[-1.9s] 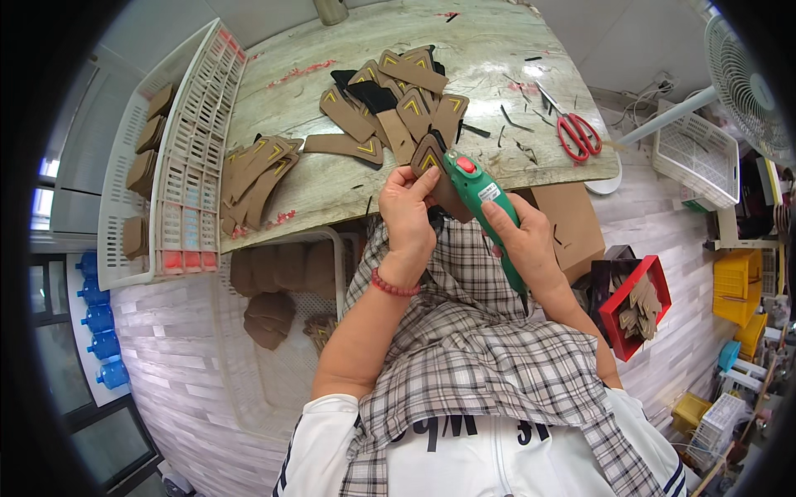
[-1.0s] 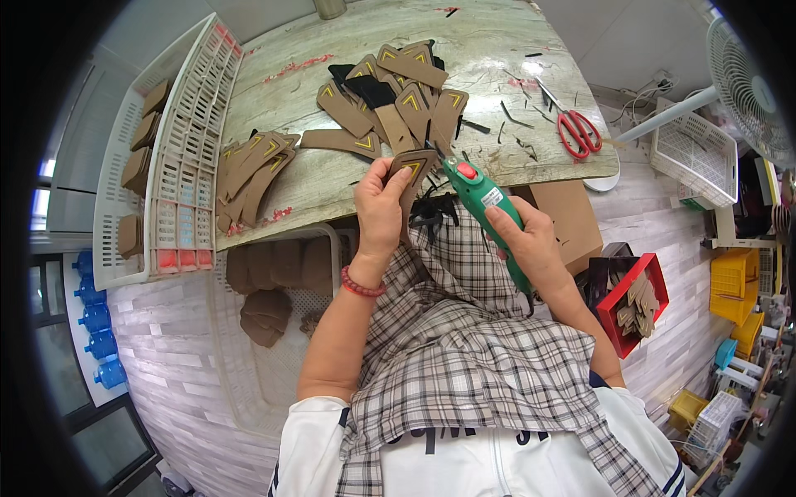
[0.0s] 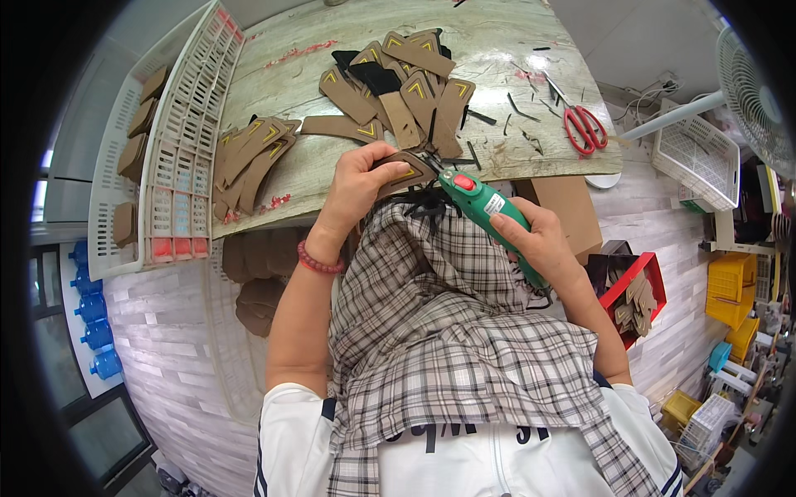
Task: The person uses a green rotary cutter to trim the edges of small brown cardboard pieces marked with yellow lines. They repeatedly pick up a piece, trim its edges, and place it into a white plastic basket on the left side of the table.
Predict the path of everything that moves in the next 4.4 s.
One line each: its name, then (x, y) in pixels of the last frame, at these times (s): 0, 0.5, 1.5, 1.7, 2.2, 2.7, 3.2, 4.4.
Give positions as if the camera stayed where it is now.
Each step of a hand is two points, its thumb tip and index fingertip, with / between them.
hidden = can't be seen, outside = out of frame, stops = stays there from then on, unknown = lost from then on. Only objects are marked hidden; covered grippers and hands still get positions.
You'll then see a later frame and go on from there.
green electric cutter: (490, 214) (485, 209) (473, 220) (473, 220) (475, 215) (474, 212) (480, 212) (483, 186)
brown piece with yellow chevron: (398, 176) (409, 186) (383, 169) (382, 164) (400, 168) (265, 145) stops
brown piece with yellow chevron: (342, 128) (342, 128) (342, 128) (342, 128) (342, 128) (342, 128) (346, 129) (430, 146)
left hand: (403, 165)/(407, 165) (420, 180)/(422, 180) (397, 178)/(398, 172) (400, 173)/(401, 166) (415, 183)/(416, 176) (295, 147)/(297, 141) (363, 137)/(356, 126) (412, 130)/(406, 125)
right hand: (494, 219)/(494, 223) (487, 217)/(489, 216) (473, 227)/(478, 227) (474, 226)/(478, 226) (476, 223)/(480, 219) (474, 218)/(476, 217) (482, 217)/(484, 219) (484, 191)/(484, 196)

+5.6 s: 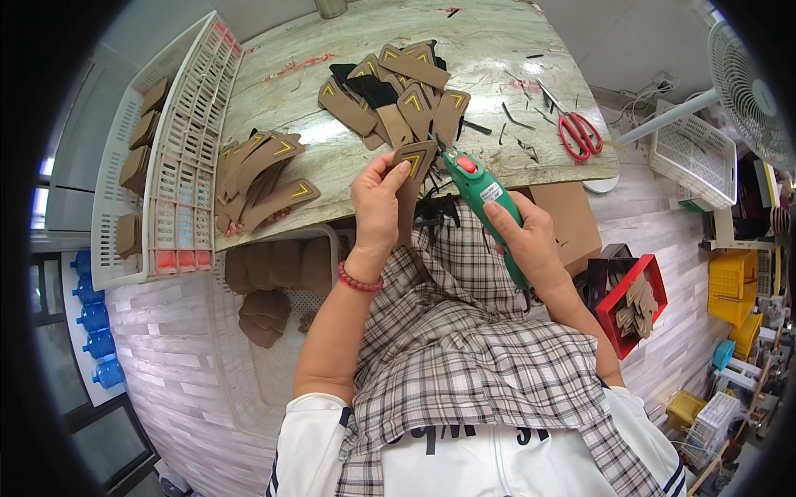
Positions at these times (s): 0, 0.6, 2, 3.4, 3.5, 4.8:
green electric cutter: (486, 203) (478, 217) (476, 218) (479, 193) (479, 193) (484, 212)
brown piece with yellow chevron: (409, 184) (390, 181) (261, 177) stops
brown piece with yellow chevron: hidden hidden (359, 109) (431, 167) (433, 168) (391, 176)
left hand: (405, 163)/(411, 152) (397, 170)/(401, 168) (381, 95)/(354, 99) (419, 150)/(423, 147) (421, 152)/(425, 149) (395, 165)/(400, 164)
right hand: (488, 207)/(487, 204) (479, 224)/(483, 227) (479, 223)/(479, 225) (479, 199)/(479, 199) (479, 198)/(480, 198) (486, 219)/(486, 218)

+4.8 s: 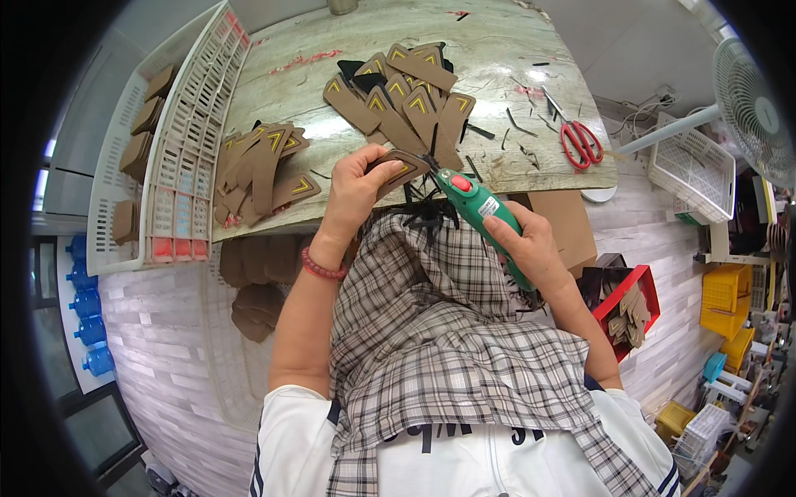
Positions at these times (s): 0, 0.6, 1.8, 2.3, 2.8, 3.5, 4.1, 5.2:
green electric cutter: (485, 215) (477, 220) (480, 232) (476, 232) (471, 228) (477, 223) (471, 213) (468, 199)
brown piece with yellow chevron: (393, 175) (398, 191) (378, 164) (375, 162) (386, 171) (243, 156) stops
left hand: (399, 164)/(403, 164) (408, 184)/(407, 188) (403, 180)/(405, 173) (403, 177)/(403, 172) (414, 192)/(415, 187) (348, 108)/(328, 105) (339, 105)/(325, 94) (347, 101)/(339, 97)
right hand: (487, 222)/(486, 221) (478, 228)/(482, 225) (480, 238)/(482, 232) (475, 242)/(480, 232) (470, 238)/(475, 229) (478, 229)/(479, 228) (472, 218)/(474, 217) (469, 204)/(471, 202)

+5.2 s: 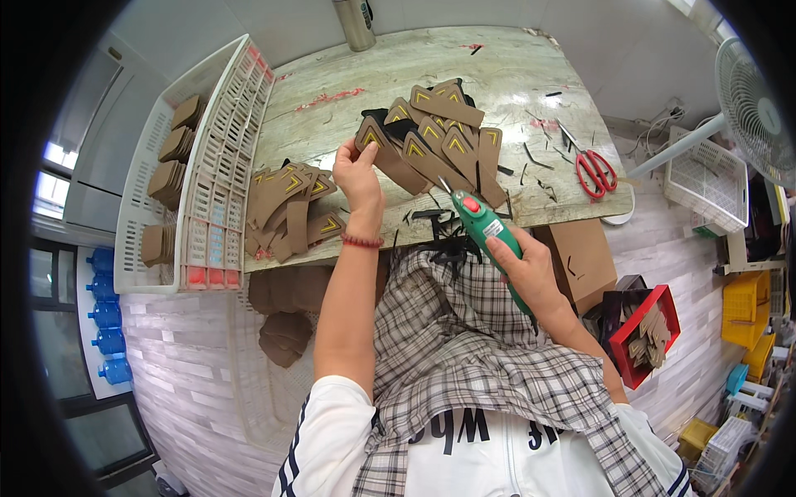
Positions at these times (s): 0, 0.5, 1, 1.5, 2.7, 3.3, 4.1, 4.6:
green electric cutter: (489, 236) (494, 234) (500, 232) (506, 232) (507, 251) (500, 254) (506, 248) (502, 229)
brown piece with yellow chevron: (391, 159) (439, 189) (453, 200) (458, 219) (419, 218) (424, 230) (289, 192) (289, 192)
brown piece with yellow chevron: (433, 165) (433, 165) (433, 165) (433, 165) (433, 165) (433, 165) (433, 165) (421, 179)
left hand: (372, 142)/(364, 137) (420, 173)/(417, 167) (439, 187)/(440, 183) (446, 200)/(450, 196) (425, 209)/(426, 207) (435, 223)/(433, 223) (425, 164)/(401, 150) (403, 159)/(401, 155)
right hand: (490, 242)/(493, 238) (493, 242)/(495, 233) (499, 238)/(500, 232) (505, 236)/(504, 234) (509, 259)/(508, 258) (502, 262)/(503, 258) (506, 253)/(506, 252) (499, 238)/(501, 233)

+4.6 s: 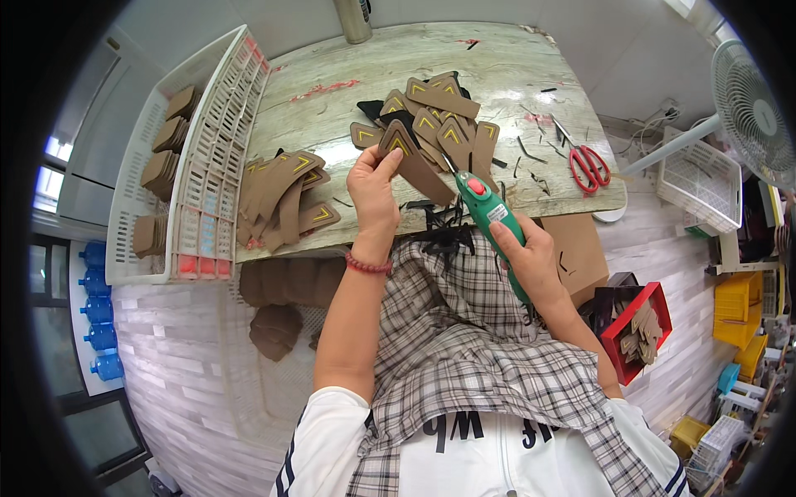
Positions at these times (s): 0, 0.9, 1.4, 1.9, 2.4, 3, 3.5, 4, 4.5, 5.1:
green electric cutter: (495, 220) (496, 223) (499, 227) (498, 232) (498, 240) (474, 231) (511, 233) (519, 225) (495, 228) (500, 224)
brown piece with yellow chevron: (415, 165) (456, 205) (431, 213) (416, 203) (411, 205) (409, 219) (286, 184) stops
brown piece with yellow chevron: (456, 145) (456, 145) (456, 145) (456, 145) (456, 145) (456, 145) (456, 145) (453, 150) (447, 184) (467, 213)
left hand: (397, 149)/(395, 145) (444, 188)/(447, 185) (430, 186)/(434, 183) (422, 187)/(427, 185) (419, 196)/(419, 193) (419, 210)/(419, 208) (437, 147)/(416, 134) (439, 144)/(431, 138) (428, 164)/(429, 163) (449, 190)/(451, 190)
right hand: (492, 228)/(494, 224) (495, 229)/(494, 226) (500, 234)/(496, 231) (499, 239)/(496, 235) (501, 249)/(501, 245) (477, 241)/(482, 231) (511, 238)/(510, 238) (517, 231)/(515, 232) (494, 235)/(492, 229) (501, 231)/(499, 227)

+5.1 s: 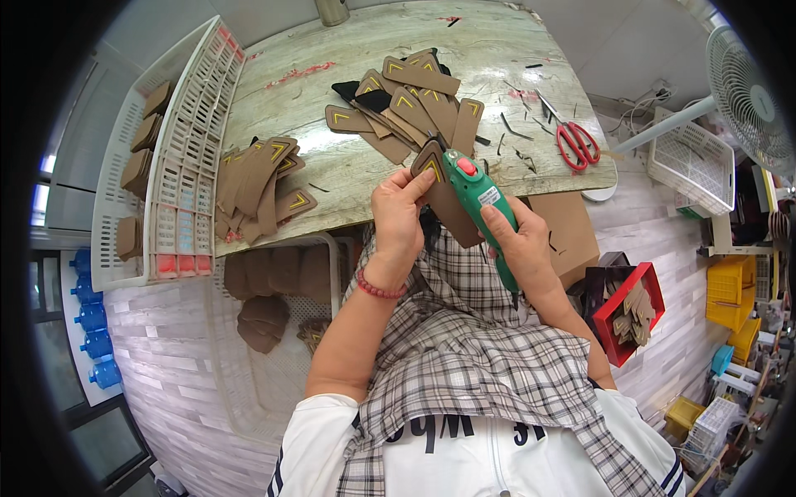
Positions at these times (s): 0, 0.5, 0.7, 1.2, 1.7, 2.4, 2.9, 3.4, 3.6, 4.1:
green electric cutter: (484, 204) (486, 209) (487, 211) (486, 219) (488, 222) (477, 214) (483, 218) (478, 231) stops
brown piece with yellow chevron: (444, 193) (404, 194) (398, 189) (390, 185) (390, 187) (402, 199) (353, 170) (387, 168) (380, 164) (396, 169)
left hand: (428, 169)/(431, 169) (406, 168)/(411, 164) (404, 167)/(410, 164) (400, 172)/(403, 172) (401, 177)/(404, 175) (421, 188)/(423, 188) (337, 186)/(338, 183) (406, 185)/(408, 178) (403, 178)/(405, 172) (418, 187)/(421, 184)
right hand: (484, 211)/(482, 207) (485, 216)/(483, 210) (486, 219)/(484, 212) (488, 226)/(487, 222) (490, 231)/(493, 224) (479, 225)/(484, 218) (483, 225)/(483, 222) (479, 239)/(482, 239) (477, 238)/(480, 238) (478, 232)/(479, 231)

